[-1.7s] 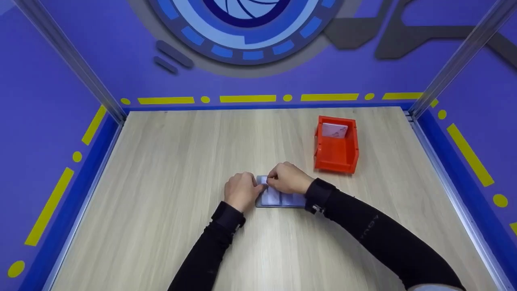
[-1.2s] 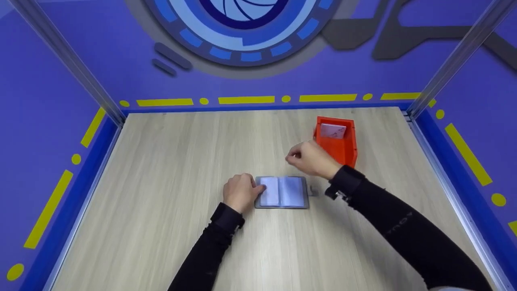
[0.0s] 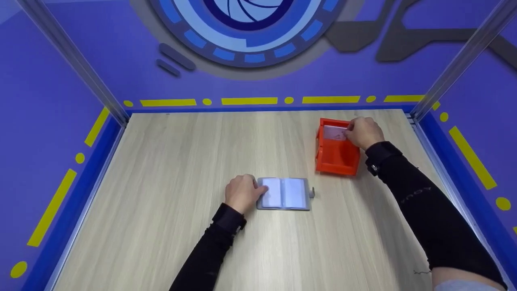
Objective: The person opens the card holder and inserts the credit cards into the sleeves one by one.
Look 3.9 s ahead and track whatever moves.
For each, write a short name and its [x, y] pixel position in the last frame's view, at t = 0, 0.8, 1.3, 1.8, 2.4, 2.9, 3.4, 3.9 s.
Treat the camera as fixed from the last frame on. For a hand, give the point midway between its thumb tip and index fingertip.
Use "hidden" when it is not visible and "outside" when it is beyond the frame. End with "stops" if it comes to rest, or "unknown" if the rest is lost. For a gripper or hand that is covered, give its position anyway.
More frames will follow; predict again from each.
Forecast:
pale pink credit card: [335, 133] [336, 133] [336, 133] [336, 132] [337, 130] [337, 129] [338, 116] [307, 131]
right hand: [348, 136] [350, 130] [349, 127] [350, 127] [350, 127] [350, 131] [348, 128] [320, 142]

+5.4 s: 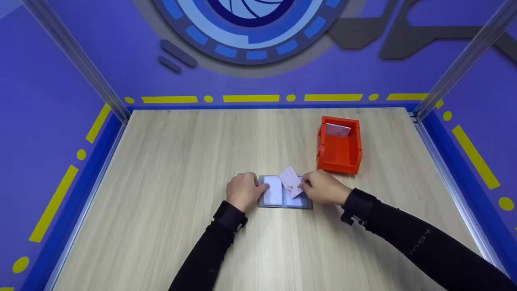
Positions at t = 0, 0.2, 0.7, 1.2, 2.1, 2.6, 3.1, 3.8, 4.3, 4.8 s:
pale pink credit card: [292, 183] [291, 184] [288, 185] [285, 185] [279, 187] [277, 188] stops
right hand: [304, 191] [303, 192] [301, 193] [297, 194] [297, 198] [295, 198] [293, 200] [289, 201] [287, 201] [293, 190]

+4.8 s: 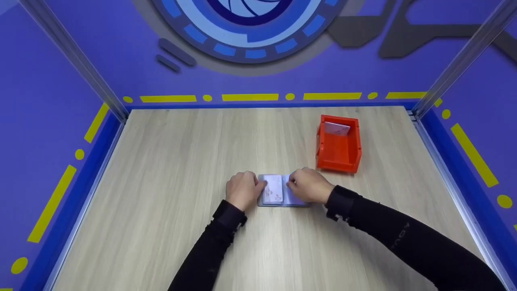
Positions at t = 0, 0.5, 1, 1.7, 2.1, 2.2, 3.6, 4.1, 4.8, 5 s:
right hand: [293, 189] [299, 182] [299, 181] [297, 180] [299, 182] [299, 182] [289, 176] [286, 177] [279, 177] [276, 179]

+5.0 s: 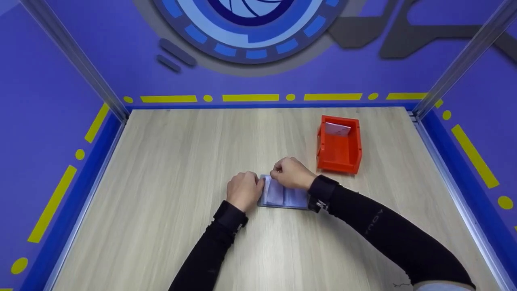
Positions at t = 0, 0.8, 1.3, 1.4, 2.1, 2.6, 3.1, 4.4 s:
right hand: [277, 179] [273, 182] [273, 182] [274, 182] [310, 148] [347, 129] [350, 132] [353, 129]

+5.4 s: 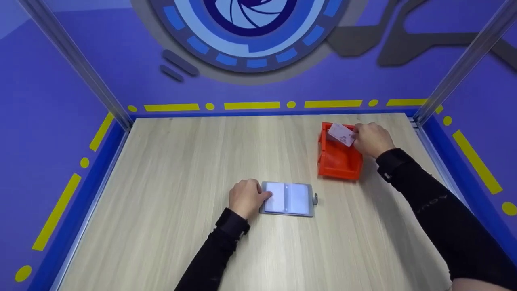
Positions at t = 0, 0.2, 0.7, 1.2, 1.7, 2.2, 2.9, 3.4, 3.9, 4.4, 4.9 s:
pale pink credit card: [342, 135] [341, 134] [328, 136] [318, 136] [310, 143] [305, 156] [296, 185] [296, 190] [295, 191] [293, 192] [291, 193]
right hand: [357, 138] [356, 138] [342, 143] [331, 145] [324, 153] [317, 166] [309, 193] [309, 200] [309, 200] [306, 202] [305, 205]

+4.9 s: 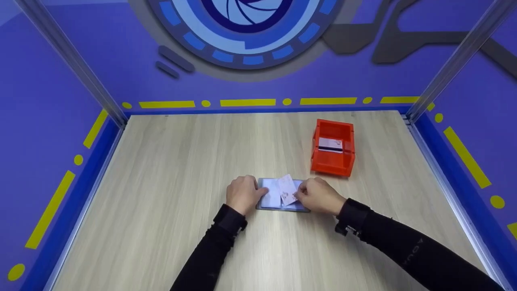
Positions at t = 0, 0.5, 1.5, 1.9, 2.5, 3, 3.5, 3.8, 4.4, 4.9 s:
pale pink credit card: [288, 189] [286, 190] [277, 192] stops
right hand: [301, 200] [299, 200] [291, 204] [288, 204] [284, 204] [284, 205] [290, 194] [302, 180] [303, 185] [300, 184]

